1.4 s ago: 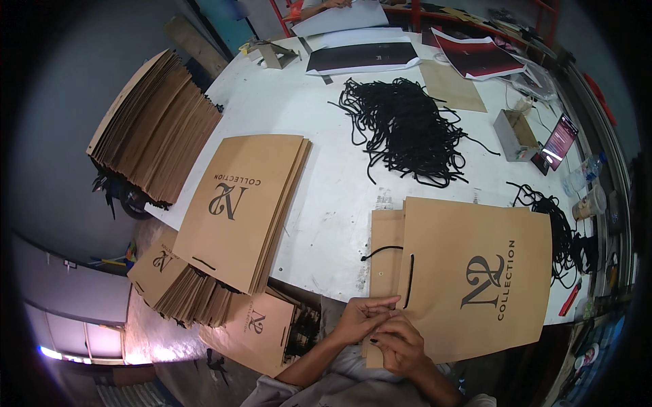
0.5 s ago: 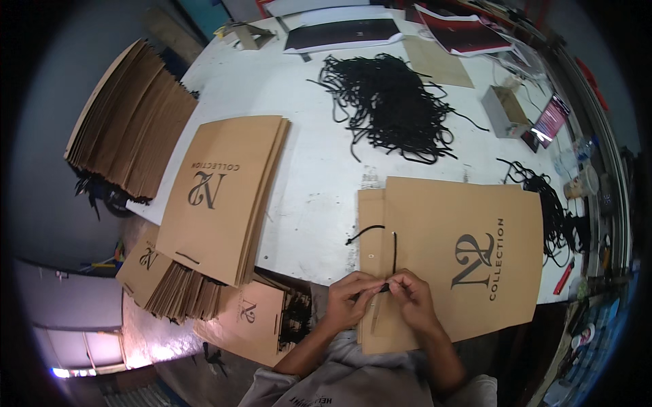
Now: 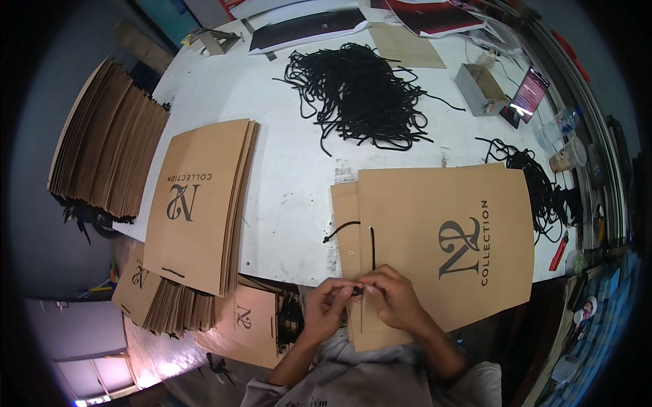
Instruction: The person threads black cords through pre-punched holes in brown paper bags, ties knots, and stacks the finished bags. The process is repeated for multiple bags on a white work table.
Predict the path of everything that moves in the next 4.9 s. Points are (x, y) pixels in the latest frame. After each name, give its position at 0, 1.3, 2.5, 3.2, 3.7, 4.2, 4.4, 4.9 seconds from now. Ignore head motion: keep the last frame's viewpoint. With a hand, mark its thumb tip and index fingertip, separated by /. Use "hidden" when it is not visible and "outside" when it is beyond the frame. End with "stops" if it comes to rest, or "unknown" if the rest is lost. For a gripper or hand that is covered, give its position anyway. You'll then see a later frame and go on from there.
brown paper bag with logo: (440, 252) (432, 228) (424, 253) (427, 261) (422, 266) (423, 267) (425, 266) (435, 256)
black cord: (373, 254) hidden (309, 220) (346, 315) (350, 319) stops
black cord: hidden hidden (549, 237) (450, 254) (424, 254) (425, 254) (426, 254) (429, 260)
left hand: (350, 289)/(355, 284) (303, 274)/(296, 263) (309, 264)/(308, 260) (351, 282)/(346, 259) (353, 274)/(355, 257) (358, 275)/(356, 259) (357, 275)/(355, 258) (345, 275)/(343, 259)
right hand: (367, 289)/(364, 286) (548, 297)/(549, 300) (546, 236)/(547, 241) (407, 266)/(407, 260) (372, 269)/(375, 264) (376, 270)/(373, 264) (370, 271)/(370, 265) (364, 270)/(363, 265)

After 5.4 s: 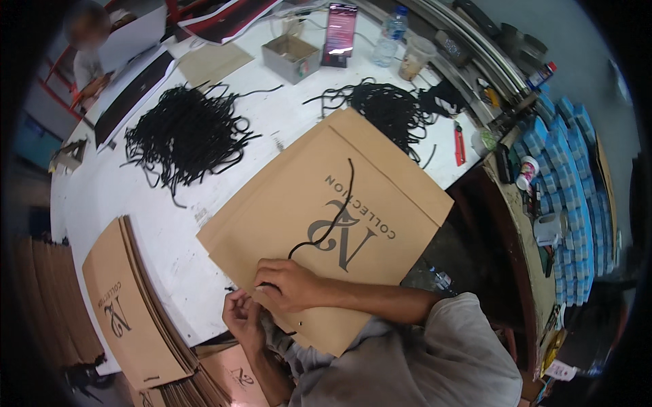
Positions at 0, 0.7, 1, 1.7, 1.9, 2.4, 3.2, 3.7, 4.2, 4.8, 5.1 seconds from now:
brown paper bag with logo: (326, 230) (310, 253) (312, 254) (309, 254) (303, 257) (306, 258) (303, 257) (305, 254) (303, 246) (306, 245) (308, 243)
black cord: (318, 242) (310, 246) (308, 247) (315, 247) (301, 264) (254, 258) (252, 256) (260, 249) (267, 240) (276, 247) (278, 247)
left hand: (257, 299)/(245, 289) (266, 295)/(258, 286) (269, 297)/(261, 288) (258, 302)/(251, 289) (262, 319)/(253, 306) (262, 307)/(252, 290) (252, 301)/(250, 297) (229, 314)/(221, 311) (279, 305)/(269, 295) (287, 315)/(269, 290) (289, 314)/(270, 290)
right hand: (262, 289)/(260, 286) (273, 286)/(269, 283) (275, 288)/(272, 285) (275, 286)/(267, 279) (270, 307)/(259, 302) (265, 300)/(254, 298) (261, 294)/(255, 294) (282, 289)/(283, 278) (305, 293)/(300, 287) (297, 306)/(297, 302) (300, 304)/(295, 301)

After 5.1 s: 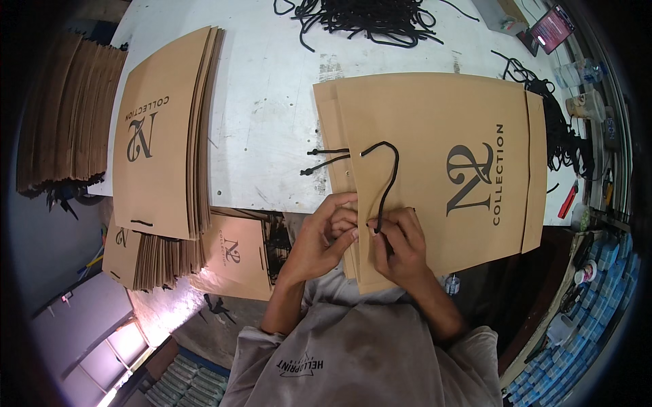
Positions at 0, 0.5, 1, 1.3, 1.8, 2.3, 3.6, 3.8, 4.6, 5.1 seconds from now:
brown paper bag with logo: (442, 179) (442, 175) (441, 175) (444, 176) (447, 176) (438, 178) (434, 183) (438, 184) (116, 100) (150, 145)
black cord: (395, 158) (396, 158) (385, 169) (377, 176) (370, 184) (362, 176) (352, 183) (351, 186) (99, 242) (137, 226)
left hand: (357, 234)/(356, 196) (359, 226)/(358, 193) (315, 208)/(310, 196) (344, 249)/(340, 240) (358, 222)/(355, 188) (333, 220)/(330, 221) (279, 213)/(279, 207) (319, 191)/(315, 184) (115, 252)/(100, 241) (147, 237)/(136, 223)
right hand: (379, 231)/(378, 225) (379, 225)/(380, 218) (376, 218)/(387, 202) (357, 239)/(357, 224) (347, 272)/(341, 270) (351, 223)/(350, 219) (361, 221)/(372, 211) (416, 197)/(445, 168) (456, 231)/(461, 221) (494, 226)/(496, 214)

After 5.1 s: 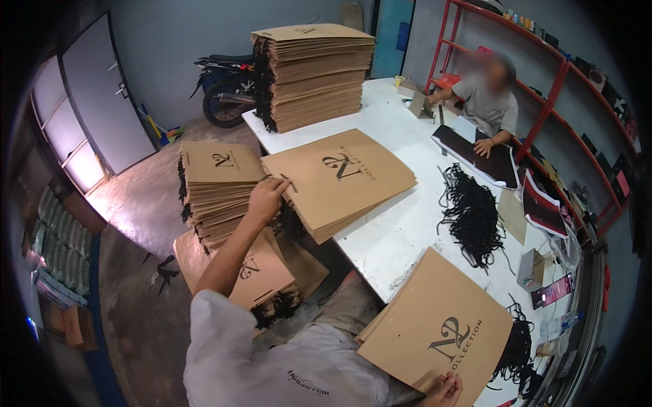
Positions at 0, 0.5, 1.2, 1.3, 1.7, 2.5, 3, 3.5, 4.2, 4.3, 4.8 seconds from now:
black cord: hidden hidden hidden hidden (488, 388) (478, 335) (457, 323) (452, 325) (441, 328) (442, 329) (441, 311)
left hand: (278, 193)/(288, 182) (317, 229)/(325, 221) (384, 257)/(385, 247) (385, 257)/(385, 247) (387, 259)/(388, 250) (390, 266)/(391, 260) (404, 289)/(401, 281) (401, 290)/(406, 285) (396, 302)/(402, 294) (404, 294)/(406, 289) (395, 298)/(397, 294)
right hand: (451, 379)/(455, 376) (473, 376)/(474, 375) (492, 386)/(495, 386) (496, 379)/(500, 379) (504, 380)/(499, 386) (443, 320)/(445, 316) (431, 294)/(431, 294) (419, 299)/(420, 299) (402, 303)/(405, 292) (403, 304)/(406, 294) (407, 293)/(411, 288)

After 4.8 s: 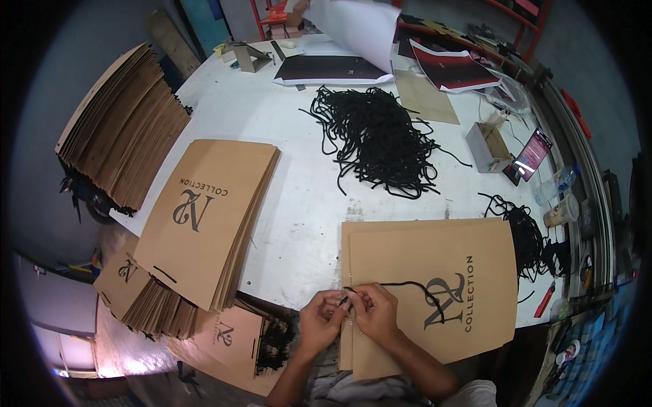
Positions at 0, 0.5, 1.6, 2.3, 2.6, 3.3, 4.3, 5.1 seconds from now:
black cord: (407, 284) (403, 283) (399, 275) (393, 284) (371, 296) stops
left hand: (345, 306)/(344, 299) (349, 300)/(352, 292) (359, 324)/(347, 306) (356, 335)/(356, 312) (278, 309)/(277, 302) (321, 328)/(335, 329) (351, 333)/(353, 325) (316, 336)/(314, 326)
right hand: (353, 295)/(353, 287) (359, 295)/(355, 296) (398, 337)/(398, 327) (370, 329)/(373, 324) (384, 328)/(392, 315) (353, 335)/(353, 325) (362, 325)/(358, 326) (434, 250)/(446, 214)

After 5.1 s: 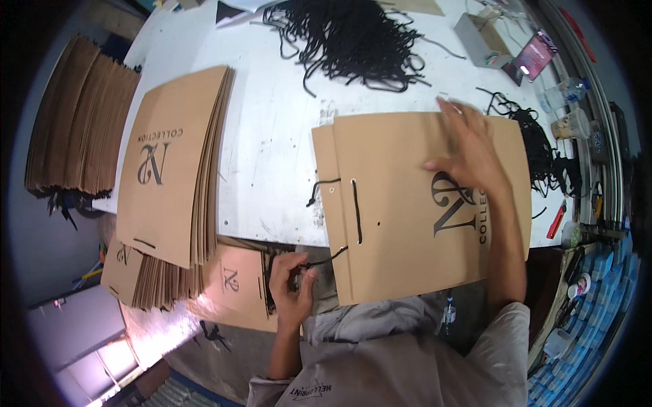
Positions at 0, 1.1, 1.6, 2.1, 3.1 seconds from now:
brown paper bag with logo: (423, 206) (421, 198) (413, 194) (422, 204) (425, 200)
black cord: (358, 211) (292, 174) stops
black cord: hidden hidden hidden (541, 194) (441, 197)
left hand: (310, 269)/(305, 257) (289, 213)/(287, 208) (288, 214)/(286, 210) (329, 206)/(319, 195) (352, 183)/(354, 168)
right hand: (433, 152)/(443, 108) outside (557, 280)/(562, 256) (551, 190)/(548, 192) (371, 179)/(371, 177)

